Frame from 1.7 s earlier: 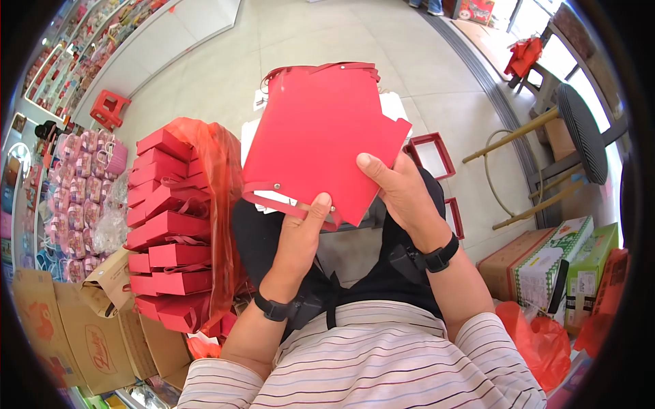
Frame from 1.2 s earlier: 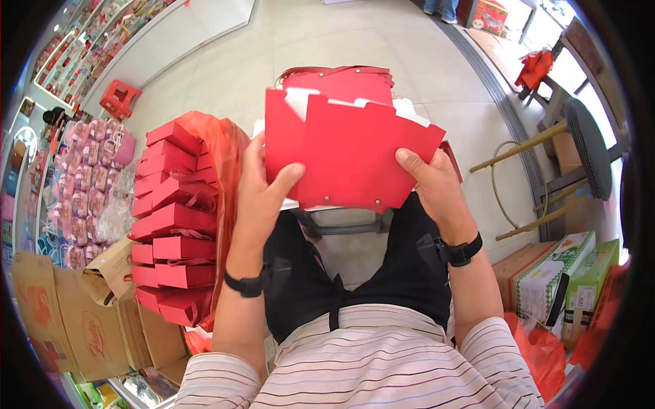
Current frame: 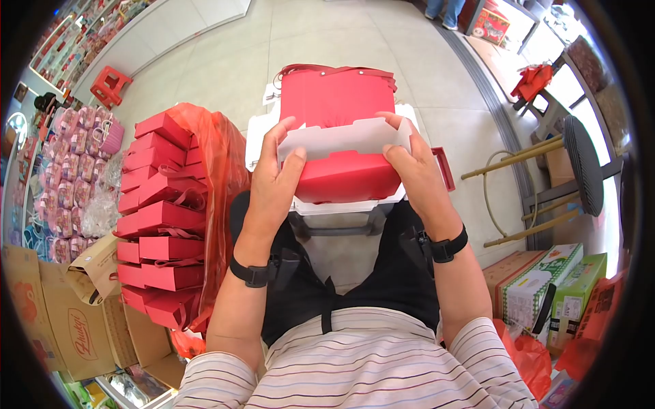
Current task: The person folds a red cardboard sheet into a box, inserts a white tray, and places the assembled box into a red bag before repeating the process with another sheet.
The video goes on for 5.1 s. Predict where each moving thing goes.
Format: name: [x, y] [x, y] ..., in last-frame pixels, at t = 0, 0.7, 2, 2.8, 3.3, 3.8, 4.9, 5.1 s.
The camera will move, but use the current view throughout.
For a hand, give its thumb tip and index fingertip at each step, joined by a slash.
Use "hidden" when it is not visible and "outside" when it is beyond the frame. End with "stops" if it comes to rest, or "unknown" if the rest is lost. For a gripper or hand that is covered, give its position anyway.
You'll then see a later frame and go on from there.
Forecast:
red cardboard gift box sleeve with handles: [346, 164] [343, 172] [341, 177] [367, 166] [354, 156] [325, 155] [361, 165] [353, 178]
red tray with white bottom: [455, 235] [455, 235] [455, 235] [455, 235] [445, 235] [438, 235] [456, 174] [438, 179]
left hand: [301, 148]/[293, 121] [299, 159]/[305, 126] [299, 153]/[306, 148] [288, 164]/[317, 153] [322, 140]/[339, 130] [313, 167]/[294, 137] [328, 140]/[348, 138] [314, 156]/[341, 150]
right hand: [390, 144]/[379, 120] [384, 158]/[372, 141] [378, 153]/[373, 148] [370, 219]/[386, 193] [485, 192]/[491, 181] [455, 240]/[457, 238] [490, 189]/[486, 177] [473, 192]/[470, 179]

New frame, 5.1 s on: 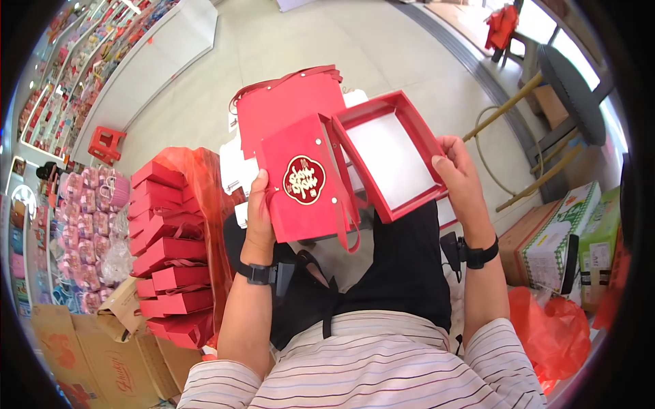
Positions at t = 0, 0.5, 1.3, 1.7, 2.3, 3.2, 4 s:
red cardboard gift box sleeve with handles: [304, 179] [289, 193] [278, 195] [280, 195] [276, 193] [257, 181] [272, 199]
red tray with white bottom: [389, 155] [350, 158] [323, 165] [325, 170] [321, 166] [311, 170] hidden
left hand: [260, 168]/[287, 156] [245, 191]/[263, 177] [234, 192]/[253, 177] [237, 189]/[257, 178] [233, 187]/[255, 177] [311, 193]/[289, 195] [246, 198]/[237, 184]
right hand: [436, 157]/[430, 144] [392, 157]/[396, 140] [368, 207]/[381, 186] [364, 202]/[381, 186] [356, 201]/[373, 185] [339, 214]/[350, 196] [311, 221]/[312, 182]

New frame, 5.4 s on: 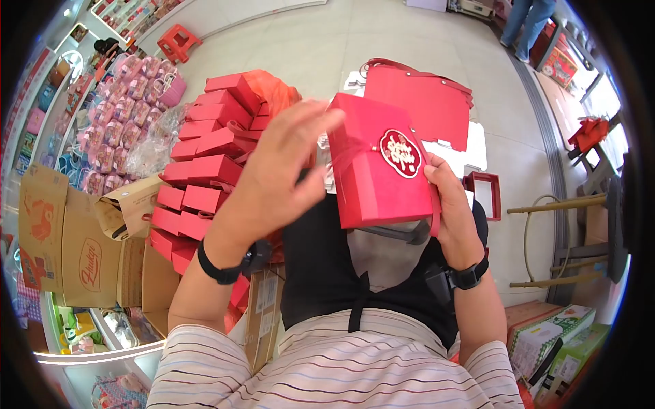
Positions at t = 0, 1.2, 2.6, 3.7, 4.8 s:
red cardboard gift box sleeve with handles: [381, 162] [246, 78] [237, 85] [245, 84] [245, 84]
red cardboard gift box sleeve with handles: [422, 102] [422, 102] [422, 102] [419, 106] [435, 125]
left hand: [317, 169]/[339, 119] [233, 94]/[224, 66] [241, 108]/[242, 91] [370, 112]/[364, 118] [395, 143]/[396, 153]
right hand: [429, 164]/[419, 154] [421, 166]/[411, 156] [455, 179]/[444, 169] [464, 156]/[464, 142] [508, 174]/[502, 170]

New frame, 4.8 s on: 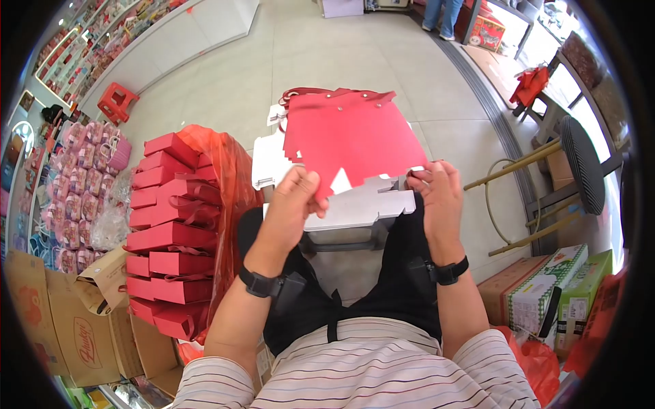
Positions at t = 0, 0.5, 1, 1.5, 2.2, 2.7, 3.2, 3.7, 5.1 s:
red cardboard gift box sleeve with handles: [353, 141] [383, 164] [385, 165] [402, 158] [384, 165] [351, 180] [335, 138] [376, 165] [327, 180]
left hand: [312, 173]/[317, 182] [365, 220]/[373, 218] [362, 227]/[370, 223] [354, 226]/[357, 238] [331, 208]/[327, 184] [328, 206]/[335, 200] [332, 197]/[345, 181] [307, 200]/[312, 203] [286, 165]/[282, 150]
right hand: [439, 164]/[433, 162] [467, 180]/[451, 172] [446, 183]/[444, 164] [423, 188]/[422, 166] [416, 182]/[410, 168] [397, 187]/[392, 174] [391, 180]/[385, 162] [416, 174]/[405, 162] [369, 164]/[363, 142]

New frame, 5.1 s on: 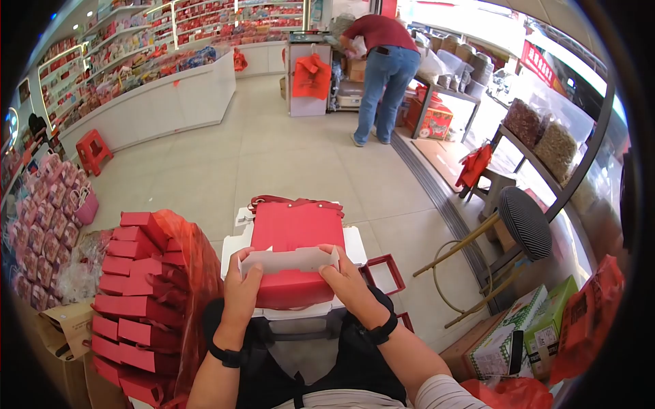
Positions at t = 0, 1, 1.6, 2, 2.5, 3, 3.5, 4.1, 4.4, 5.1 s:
red cardboard gift box sleeve with handles: [291, 278] [294, 286] [295, 291] [294, 288] [293, 285] [294, 281] [292, 284] [293, 292] [294, 294] [298, 291]
left hand: [258, 264]/[254, 251] [255, 269]/[258, 250] [258, 280]/[267, 270] [255, 269]/[257, 255] [251, 268]/[258, 256] [253, 266]/[261, 256] [249, 271]/[259, 257] [256, 282]/[265, 276] [265, 285]/[271, 273] [249, 265]/[255, 254]
right hand: [323, 265]/[319, 248] [334, 265]/[315, 250] [322, 277]/[310, 261] [319, 270]/[310, 258] [318, 263]/[311, 263] [334, 263]/[322, 252] [332, 265]/[320, 253] [330, 276]/[317, 273] [324, 281]/[315, 271] [321, 301]/[326, 267]

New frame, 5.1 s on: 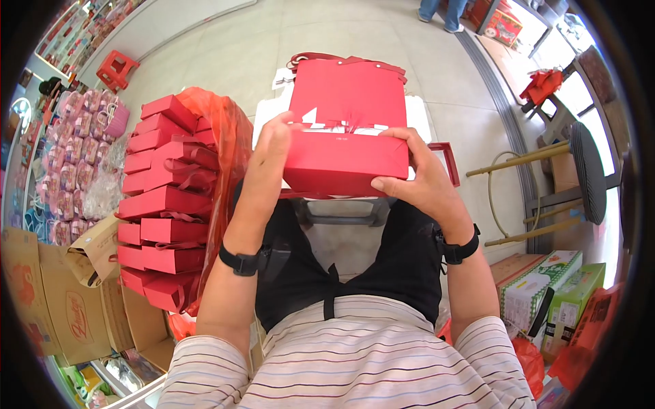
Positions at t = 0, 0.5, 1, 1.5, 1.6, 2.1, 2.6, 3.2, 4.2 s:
red cardboard gift box sleeve with handles: [346, 164] [354, 140] [381, 159] [379, 158] [371, 152] [376, 154] [375, 152] [376, 166] [353, 182]
red tray with white bottom: [444, 164] [444, 164] [444, 164] [444, 164] [444, 164] [438, 167] [464, 151] [459, 164] [431, 166]
left hand: [278, 124]/[290, 114] [304, 126]/[328, 120] [355, 128]/[369, 126] [355, 131]/[363, 127] [344, 130]/[358, 126] [346, 127]/[361, 127] [340, 127]/[360, 129] [338, 142]/[362, 144] [306, 170]/[332, 164]
right hand: [376, 181]/[385, 135] [350, 207]/[357, 173] [427, 189]/[445, 161] [457, 171]/[450, 170] [469, 164]/[464, 163] [452, 181]/[456, 183] [479, 171]/[477, 168] [499, 188]/[498, 172] [477, 188]/[479, 169]

